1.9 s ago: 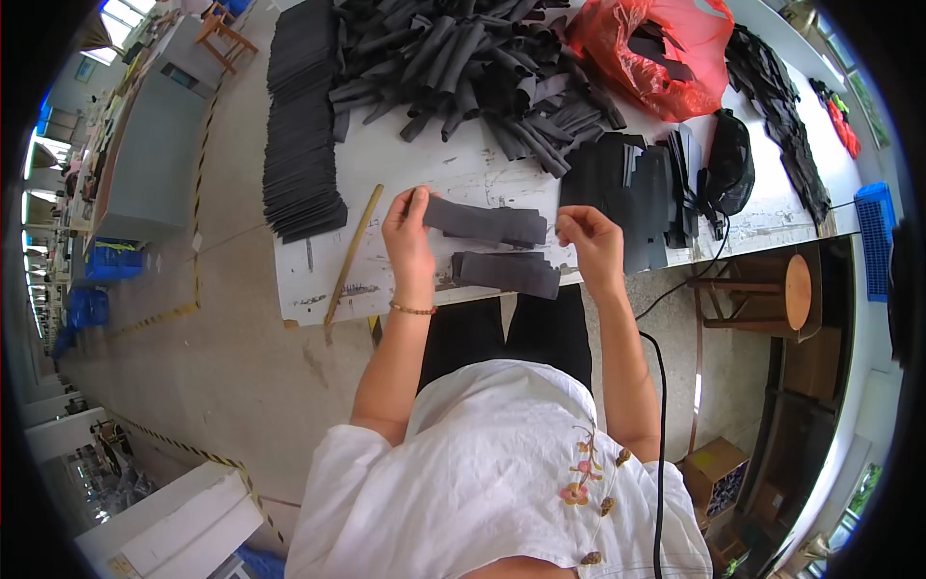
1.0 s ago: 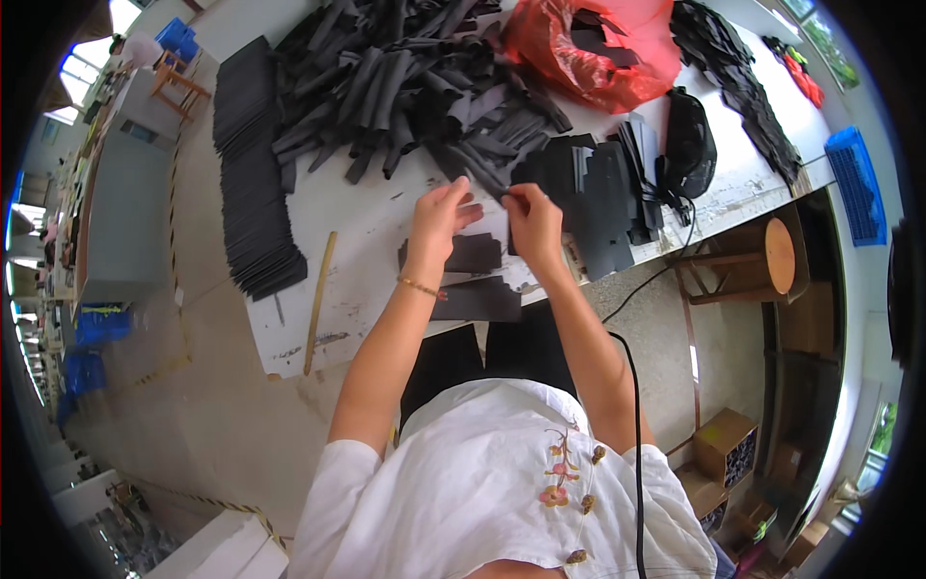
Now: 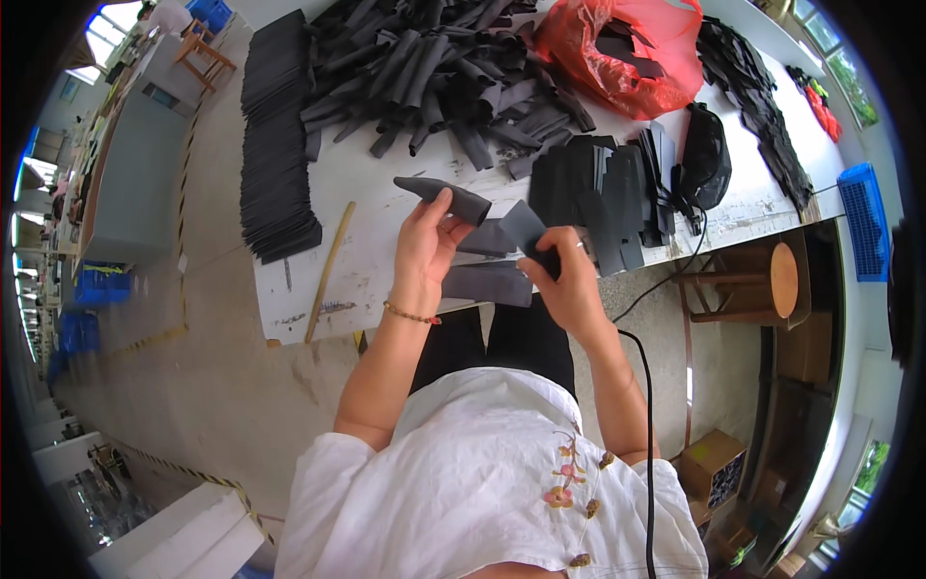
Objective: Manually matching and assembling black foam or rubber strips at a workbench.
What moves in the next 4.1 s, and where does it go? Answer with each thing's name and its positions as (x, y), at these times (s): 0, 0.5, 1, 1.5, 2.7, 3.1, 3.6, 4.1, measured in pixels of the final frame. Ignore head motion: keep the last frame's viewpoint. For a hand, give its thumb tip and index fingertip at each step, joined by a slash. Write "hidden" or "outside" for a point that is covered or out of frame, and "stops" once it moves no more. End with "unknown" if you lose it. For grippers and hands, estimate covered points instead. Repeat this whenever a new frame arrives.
dark gray fabric sleeve: (444, 197) (452, 202) (418, 204) (415, 218) (416, 226) stops
flat black insert strip: (531, 237) (507, 229) (496, 236) (492, 246) (491, 252) hidden hidden hidden
left hand: (443, 190)/(447, 190) (451, 193)/(461, 191) (465, 204)/(464, 182) (459, 210)/(482, 205) (415, 196)/(430, 187) (434, 206)/(457, 197) (428, 211)/(453, 197) (402, 205)/(428, 191)
right hand: (532, 259)/(544, 231) (533, 246)/(525, 223) (494, 258)/(500, 212) (495, 266)/(499, 246) (496, 270)/(500, 262) (491, 261)/(492, 254) (486, 259)/(486, 251) (480, 245)/(489, 247)

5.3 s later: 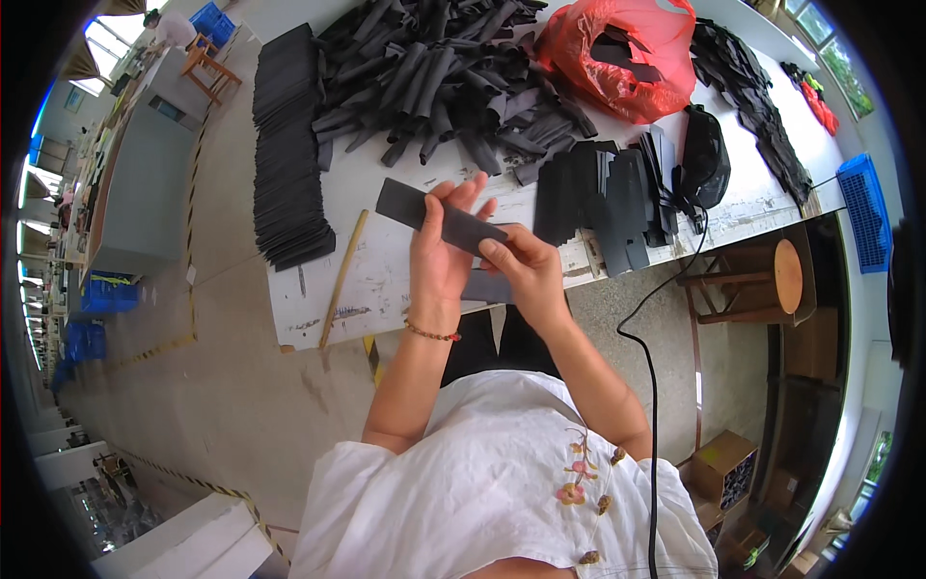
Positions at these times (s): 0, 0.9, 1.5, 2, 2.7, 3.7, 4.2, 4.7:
dark gray fabric sleeve: (443, 221) (486, 203) (494, 291) (491, 289) (490, 286) (490, 291) (485, 284) (464, 287)
left hand: (421, 197)/(451, 183) (499, 249)/(505, 251) (438, 272)/(436, 261) (482, 303)/(477, 271) (469, 302)/(472, 259) (525, 307)/(526, 280) (520, 299)/(518, 276) (527, 305)/(524, 277)
right hand: (483, 248)/(480, 235) (519, 240)/(510, 235) (535, 292)/(532, 282) (532, 286)/(541, 269) (516, 312)/(532, 261) (548, 266)/(555, 262) (543, 257)/(548, 261) (520, 295)/(524, 269)

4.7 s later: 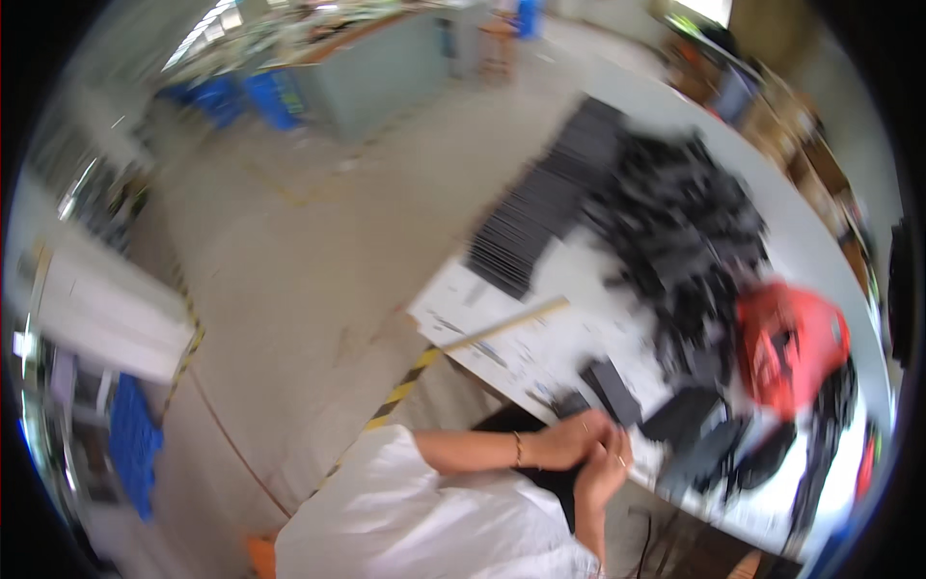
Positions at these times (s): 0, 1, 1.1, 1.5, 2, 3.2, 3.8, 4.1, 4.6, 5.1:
dark gray fabric sleeve: (576, 410) (606, 429) stops
dark gray fabric sleeve: hidden (647, 301) (646, 303) (633, 344) (619, 362) (620, 360) (624, 367) (627, 365) (611, 355) (606, 360)
flat black insert strip: hidden (679, 434) (675, 433) (694, 444) (658, 431) (651, 414) (657, 417) (662, 422) (627, 418) hidden
left hand: (594, 454)/(608, 435) (656, 319)/(635, 310) (653, 324)/(637, 311) (644, 345)/(638, 352) (631, 373)/(641, 359) (635, 370)/(639, 370) (640, 378)/(646, 377) (645, 392)/(649, 372) (646, 384)/(652, 387) (644, 377)/(651, 381)
right hand: (599, 445)/(615, 430) (669, 450)/(676, 447) (662, 450)/(667, 446) (697, 447)/(710, 441) (639, 445)/(653, 442) (651, 438)/(662, 415) (661, 439)/(668, 417) (654, 435)/(671, 410) (619, 423)/(641, 413) (622, 430)/(636, 425)

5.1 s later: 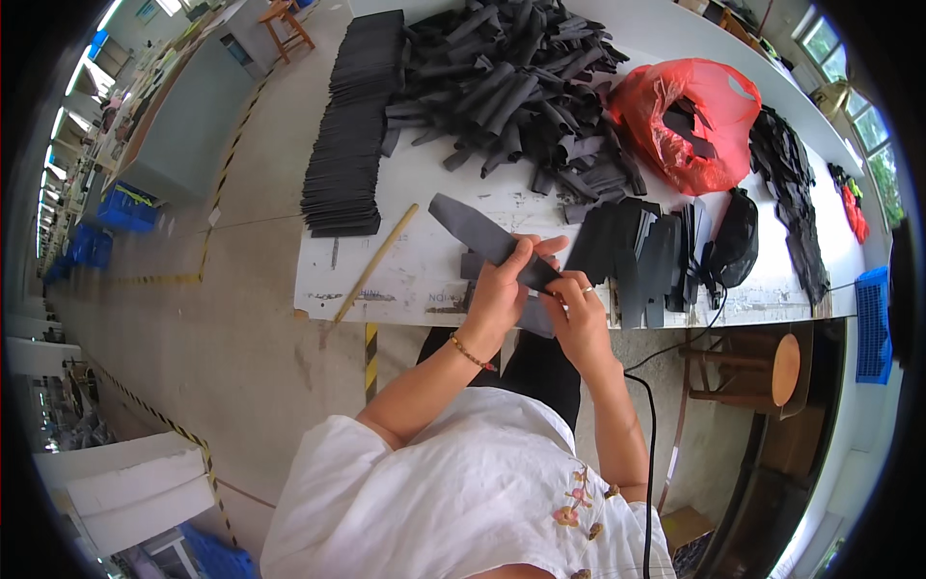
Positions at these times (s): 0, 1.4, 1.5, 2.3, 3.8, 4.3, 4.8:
dark gray fabric sleeve: (489, 240) (487, 236) (493, 238) (514, 263) stops
dark gray fabric sleeve: hidden hidden hidden hidden (516, 94) (461, 135) (483, 187)
left hand: (525, 237)/(538, 237) (504, 218)/(529, 207) (505, 219)/(530, 207) (474, 227)/(485, 227) (510, 107)/(497, 103) (457, 141)/(462, 148) (471, 187)/(490, 195)
right hand: (543, 300)/(553, 288) (540, 269)/(545, 269) (546, 269)/(549, 270) (559, 275)/(561, 273) (621, 289)/(631, 283) (620, 292)/(622, 292) (628, 261)/(634, 257)

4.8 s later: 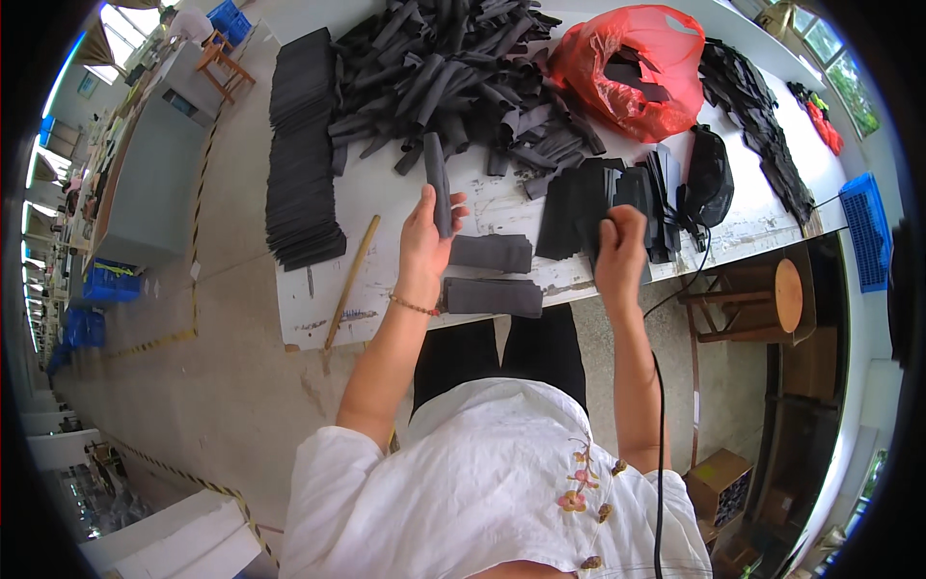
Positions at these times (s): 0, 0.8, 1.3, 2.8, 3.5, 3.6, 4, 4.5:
dark gray fabric sleeve: (437, 184) (467, 211) (465, 220) (456, 238) (453, 239) (450, 236) (455, 236) (482, 259)
flat black insert strip: (593, 240) (521, 254) (533, 247) hidden hidden hidden hidden hidden
left hand: (425, 186)/(447, 189) (469, 208)/(473, 208) (487, 223)/(478, 213) (466, 220)/(488, 211) (456, 222)/(479, 210) (450, 220)/(474, 206) (440, 216)/(465, 200) (435, 235)/(441, 230)
right hand: (599, 224)/(605, 219) (529, 274)/(531, 245) (525, 262)/(530, 228) (511, 271)/(519, 264) (499, 271)/(507, 258) (497, 264)/(503, 258) (512, 249)/(508, 245) (519, 259)/(520, 256)

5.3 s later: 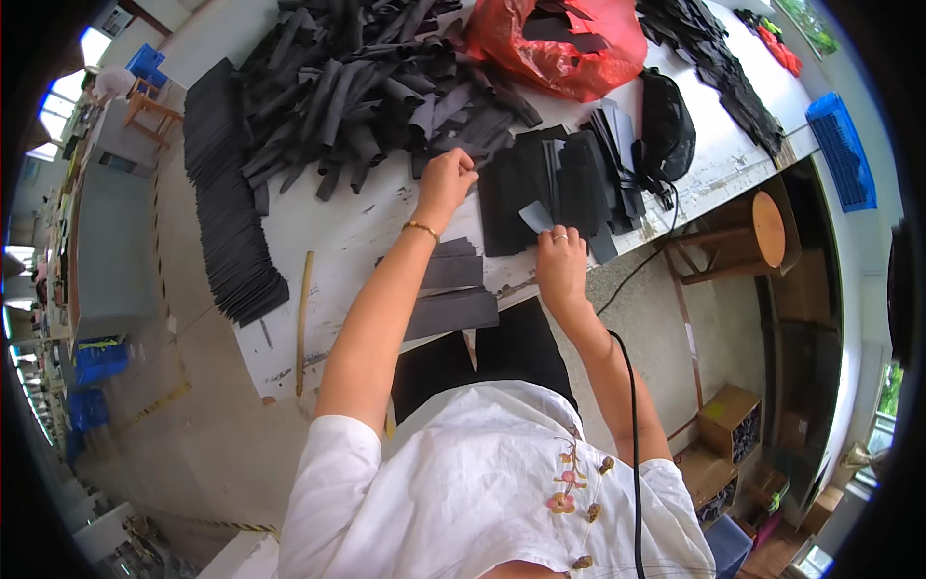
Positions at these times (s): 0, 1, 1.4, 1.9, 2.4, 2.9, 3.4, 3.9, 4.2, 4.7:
dark gray fabric sleeve: (486, 151) (397, 198) (389, 222) (401, 219) (392, 236) (394, 240) (363, 267) (374, 266) stops
flat black insert strip: (540, 220) (492, 253) (483, 265) (455, 267) (469, 261) (481, 261) (447, 286) hidden hidden hidden
left hand: (476, 176)/(468, 168) (394, 215)/(421, 204) (394, 228)/(401, 218) (403, 223)/(413, 211) (400, 238)/(406, 225) (407, 242)/(403, 226) (408, 253)/(424, 240) (410, 250)/(427, 234) (373, 249)/(392, 223) (384, 252)/(403, 229)
right hand: (544, 244)/(549, 239) (500, 277)/(507, 240) (495, 289)/(493, 249) (483, 281)/(471, 262) (494, 270)/(481, 254) (485, 274)/(469, 252) (451, 297)/(448, 268) (458, 299)/(456, 285) (458, 290)/(461, 285) (453, 284)/(454, 279)

